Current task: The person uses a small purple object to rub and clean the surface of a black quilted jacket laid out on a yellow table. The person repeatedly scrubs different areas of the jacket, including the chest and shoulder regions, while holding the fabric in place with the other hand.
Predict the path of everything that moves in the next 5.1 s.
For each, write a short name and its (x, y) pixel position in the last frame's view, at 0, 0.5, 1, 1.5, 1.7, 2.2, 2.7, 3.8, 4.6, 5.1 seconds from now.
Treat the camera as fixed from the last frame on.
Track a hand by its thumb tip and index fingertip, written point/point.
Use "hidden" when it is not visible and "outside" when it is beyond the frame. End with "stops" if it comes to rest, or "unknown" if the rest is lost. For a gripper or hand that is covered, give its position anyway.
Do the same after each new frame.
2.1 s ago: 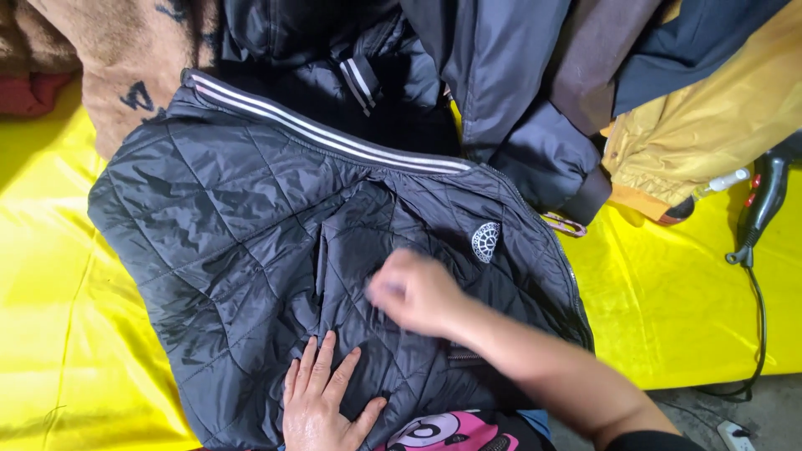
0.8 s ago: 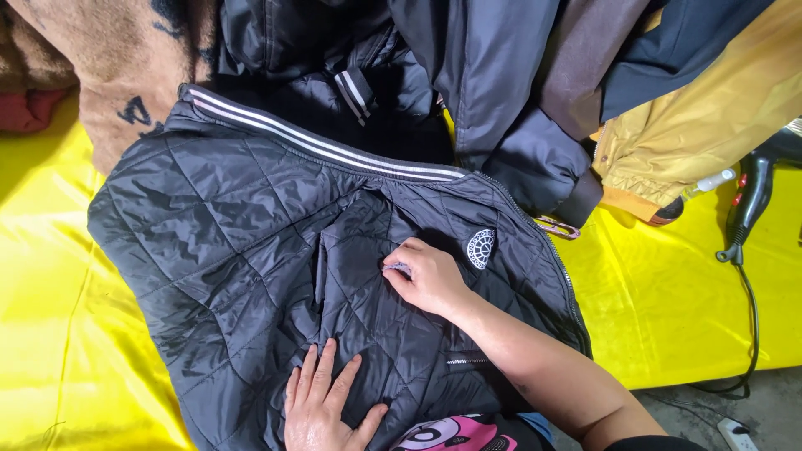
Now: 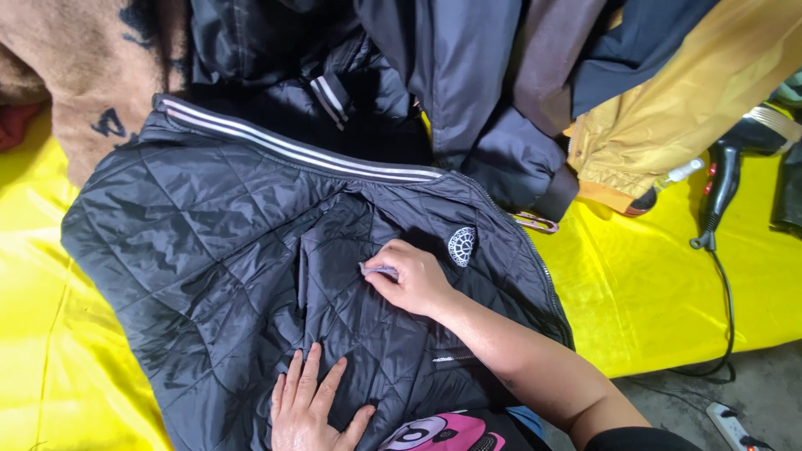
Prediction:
small purple-gray scrubbing pad: (378, 269) (370, 308) (383, 257) (369, 252) (338, 333) (334, 301) (342, 254) (339, 252) (340, 330) (339, 339)
right hand: (366, 278)/(365, 272) (360, 312)/(359, 313) (373, 262)/(372, 265) (359, 260)/(361, 258) (328, 325)/(330, 324) (325, 295)/(323, 297) (329, 265)/(328, 262) (329, 258)/(327, 260) (331, 326)/(330, 326) (330, 327)/(335, 338)

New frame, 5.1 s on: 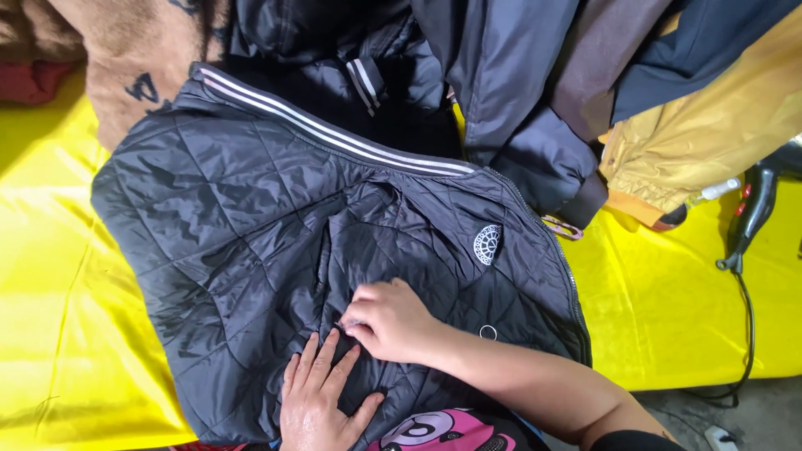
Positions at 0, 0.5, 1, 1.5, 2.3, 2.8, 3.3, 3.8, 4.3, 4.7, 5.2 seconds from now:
small purple-gray scrubbing pad: (351, 326) (359, 326) (376, 325) (392, 260) (396, 313) (404, 295) (421, 276) (425, 300) (437, 287) (431, 298) (439, 278)
left hand: (379, 393)/(355, 348) (380, 392)/(355, 348) (382, 392)/(358, 348) (382, 394)/(358, 349) (382, 393)/(360, 348) (382, 392)/(359, 349) (382, 394)/(360, 349) (382, 392)/(359, 348) (403, 419)/(361, 343) stops
right hand: (343, 313)/(347, 325) (346, 321)/(347, 324) (365, 319)/(366, 322) (380, 270)/(381, 268) (386, 319)/(385, 313) (392, 295)/(392, 295) (412, 281)/(408, 283) (411, 307)/(414, 308) (425, 294)/(423, 291) (420, 301)/(417, 302) (431, 282)/(428, 282)

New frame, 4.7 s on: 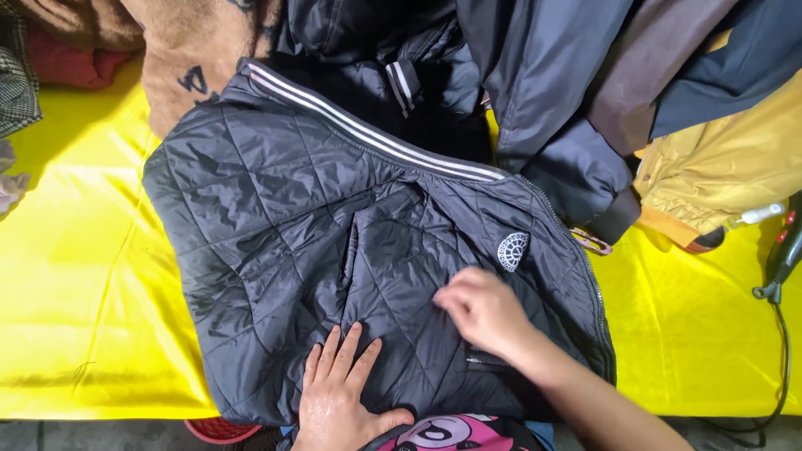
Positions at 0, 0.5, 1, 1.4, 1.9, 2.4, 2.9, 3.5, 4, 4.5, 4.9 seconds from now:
small purple-gray scrubbing pad: (451, 303) (460, 285) (431, 303) (424, 327) (408, 314) (404, 311) (399, 301) (399, 298) (388, 301) (415, 241) (384, 262)
left hand: (414, 417)/(378, 341) (415, 416)/(378, 343) (414, 414)/(378, 342) (414, 410)/(380, 342) (413, 410)/(378, 345) (413, 410)/(378, 350) (414, 408)/(378, 354) (412, 404)/(378, 353) stops
right hand: (440, 306)/(436, 307) (453, 288)/(449, 287) (423, 303)/(420, 306) (415, 323)/(412, 321) (406, 309)/(405, 311) (394, 309)/(397, 312) (391, 303)/(391, 303) (391, 299)/(392, 296) (380, 294)/(381, 299) (404, 247)/(405, 238) (377, 263)/(378, 265)

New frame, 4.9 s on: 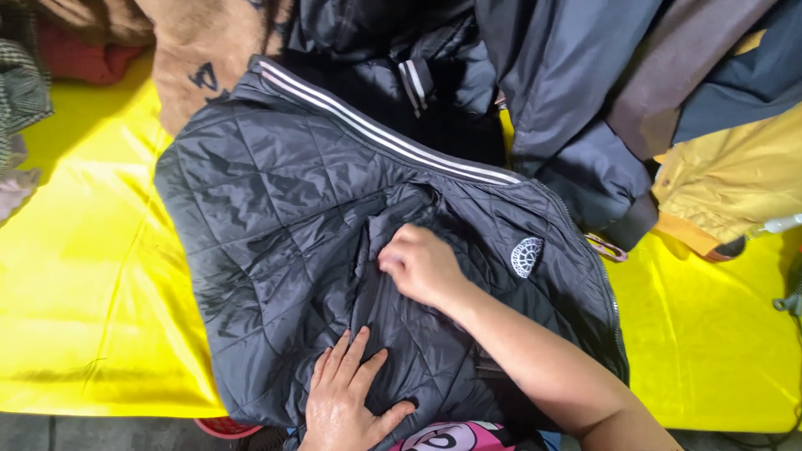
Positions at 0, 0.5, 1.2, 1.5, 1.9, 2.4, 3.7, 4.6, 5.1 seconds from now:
small purple-gray scrubbing pad: (391, 262) (383, 277) (388, 254) (384, 291) (405, 232) (399, 241) (454, 296) (538, 332) (538, 333)
left hand: (413, 403)/(385, 354) (413, 399)/(384, 354) (413, 398)/(385, 352) (414, 396)/(384, 353) (414, 398)/(384, 354) (413, 399)/(384, 354) (404, 402)/(374, 359) (410, 396)/(385, 358) outside
right hand: (383, 263)/(384, 265) (370, 282)/(376, 283) (379, 258)/(384, 256) (377, 288)/(374, 290) (393, 238)/(394, 234) (388, 252)/(389, 248) (441, 297)/(440, 296) (531, 331)/(532, 326) (524, 333)/(530, 325)

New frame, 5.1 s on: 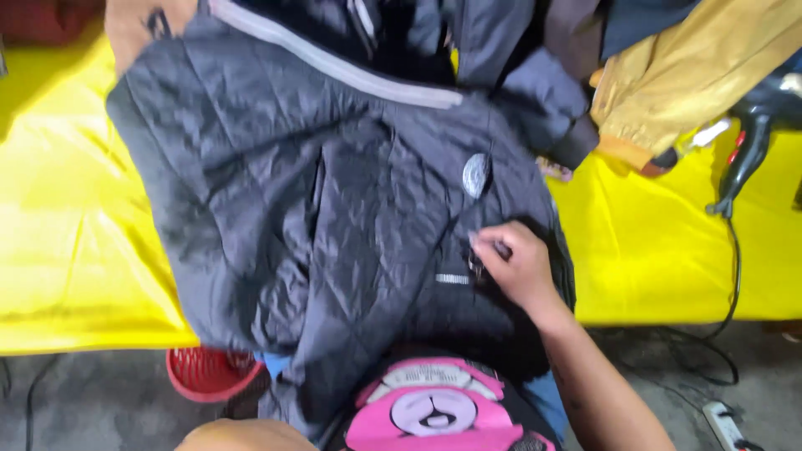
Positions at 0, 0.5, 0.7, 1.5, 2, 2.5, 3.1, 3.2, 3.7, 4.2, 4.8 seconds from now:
small purple-gray scrubbing pad: (486, 244) (484, 242) (485, 246) (482, 228) (691, 159) (680, 153) (668, 152) (666, 153) (670, 157) (661, 164) (673, 161)
left hand: outside/(499, 425) (589, 443)/(599, 413) (675, 441)/(689, 402) (379, 197)/(382, 199) (367, 205)/(374, 199) (365, 204)/(372, 198) (366, 205)/(372, 198) stops
right hand: (474, 246)/(478, 238) (476, 248)/(478, 237) (475, 250)/(477, 240) (484, 241)/(479, 233) (688, 167)/(696, 155) (668, 153)/(675, 145) (657, 156)/(656, 162) (649, 162)/(656, 164) (655, 163)/(660, 167) (635, 173)/(650, 175) (651, 167)/(661, 162)

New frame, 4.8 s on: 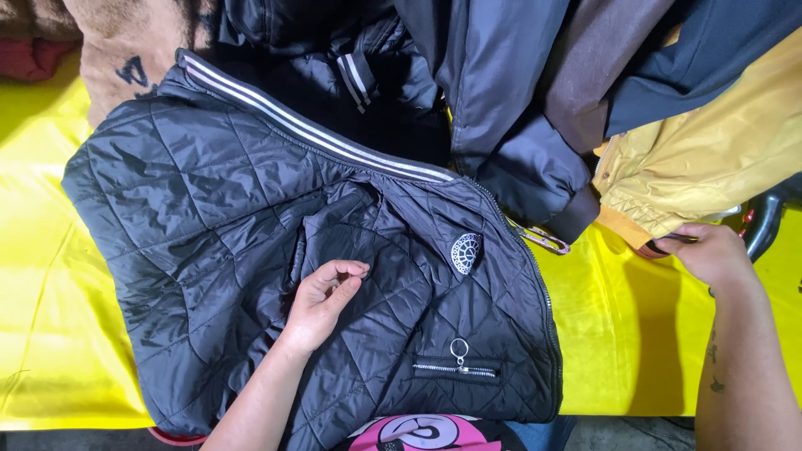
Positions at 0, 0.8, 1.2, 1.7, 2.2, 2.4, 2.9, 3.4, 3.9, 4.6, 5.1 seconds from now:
small purple-gray scrubbing pad: (680, 238) (678, 232) (673, 235) (676, 235) (673, 237) (679, 241) (684, 252) (484, 246) (378, 265) (392, 263) (420, 252)
left hand: (357, 280)/(363, 272) (357, 280)/(363, 272) (357, 280)/(363, 271) (357, 280)/(363, 272) (358, 280)/(364, 271) (357, 279)/(362, 271) (351, 277)/(358, 271) (352, 279)/(358, 275) (364, 286)/(364, 281) (377, 297)/(358, 262) (383, 323)/(379, 284)
right hand: (657, 242)/(668, 235) (653, 237)/(664, 238) (652, 235)/(660, 242) (657, 237)/(665, 236) (656, 239)/(659, 242) (653, 238)/(661, 236) (688, 259)/(696, 243) (493, 250)/(483, 227) (376, 275)/(372, 250) (388, 268)/(381, 255) (412, 263)/(412, 245)

